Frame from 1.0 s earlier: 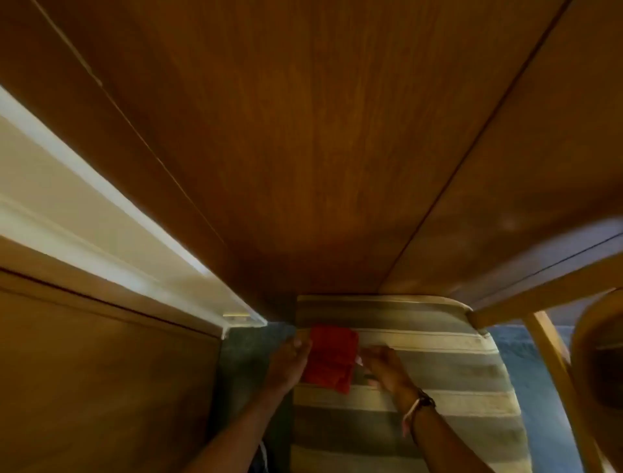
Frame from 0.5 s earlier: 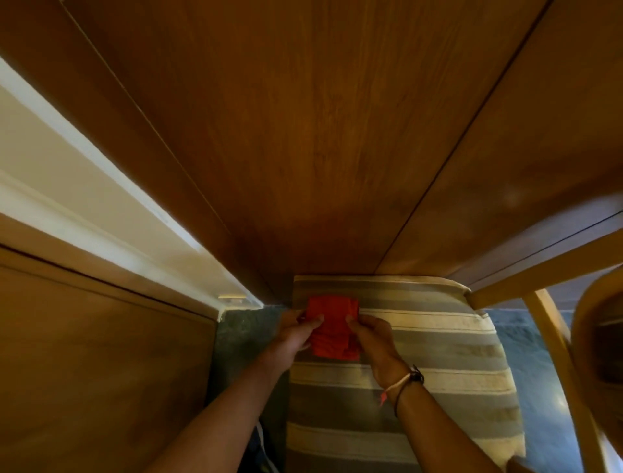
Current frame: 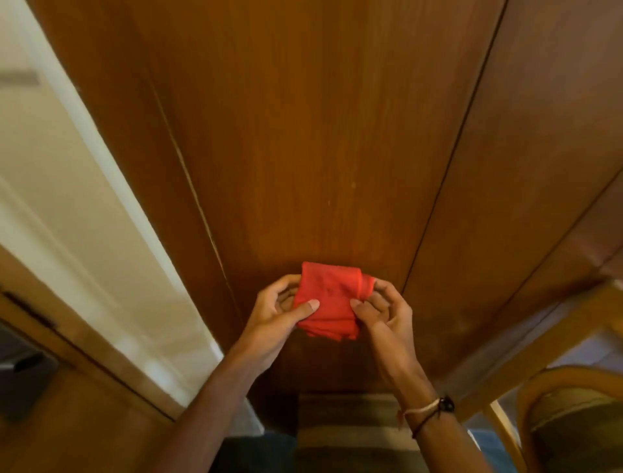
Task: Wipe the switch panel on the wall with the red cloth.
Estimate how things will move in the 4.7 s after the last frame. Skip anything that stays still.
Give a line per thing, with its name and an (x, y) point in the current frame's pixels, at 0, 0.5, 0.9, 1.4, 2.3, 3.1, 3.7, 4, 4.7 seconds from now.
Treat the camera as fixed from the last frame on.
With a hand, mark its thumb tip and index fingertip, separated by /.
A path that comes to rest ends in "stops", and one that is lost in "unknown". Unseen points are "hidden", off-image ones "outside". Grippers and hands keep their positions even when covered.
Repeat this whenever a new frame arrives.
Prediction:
red cloth: (332, 298) (131, 2) outside outside outside outside outside outside outside
left hand: (320, 306)/(315, 284) (84, 1)/outside outside outside outside outside outside outside outside
right hand: (352, 305)/(355, 287) (209, 34)/outside outside outside outside outside outside outside outside

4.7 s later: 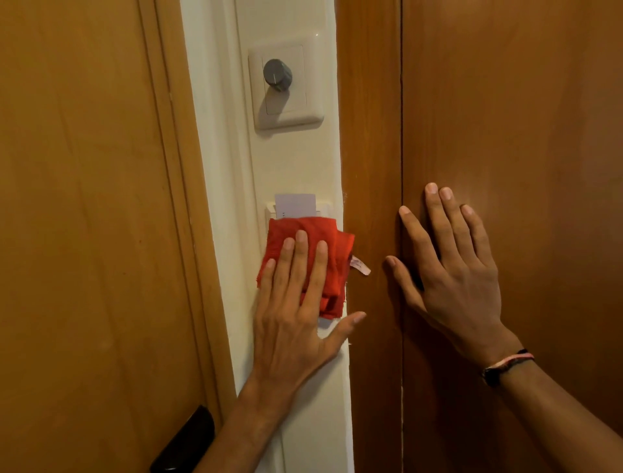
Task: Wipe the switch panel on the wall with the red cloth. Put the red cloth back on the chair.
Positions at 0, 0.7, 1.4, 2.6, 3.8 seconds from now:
red cloth: (309, 263) (298, 261) (325, 271) (585, 415) outside
left hand: (357, 302)/(311, 243) (349, 299)/(297, 246) (345, 305)/(331, 255) (553, 393)/(529, 369) outside
right hand: (394, 253)/(415, 201) (393, 252)/(415, 200) (389, 254)/(407, 203) (619, 395)/(619, 401) outside

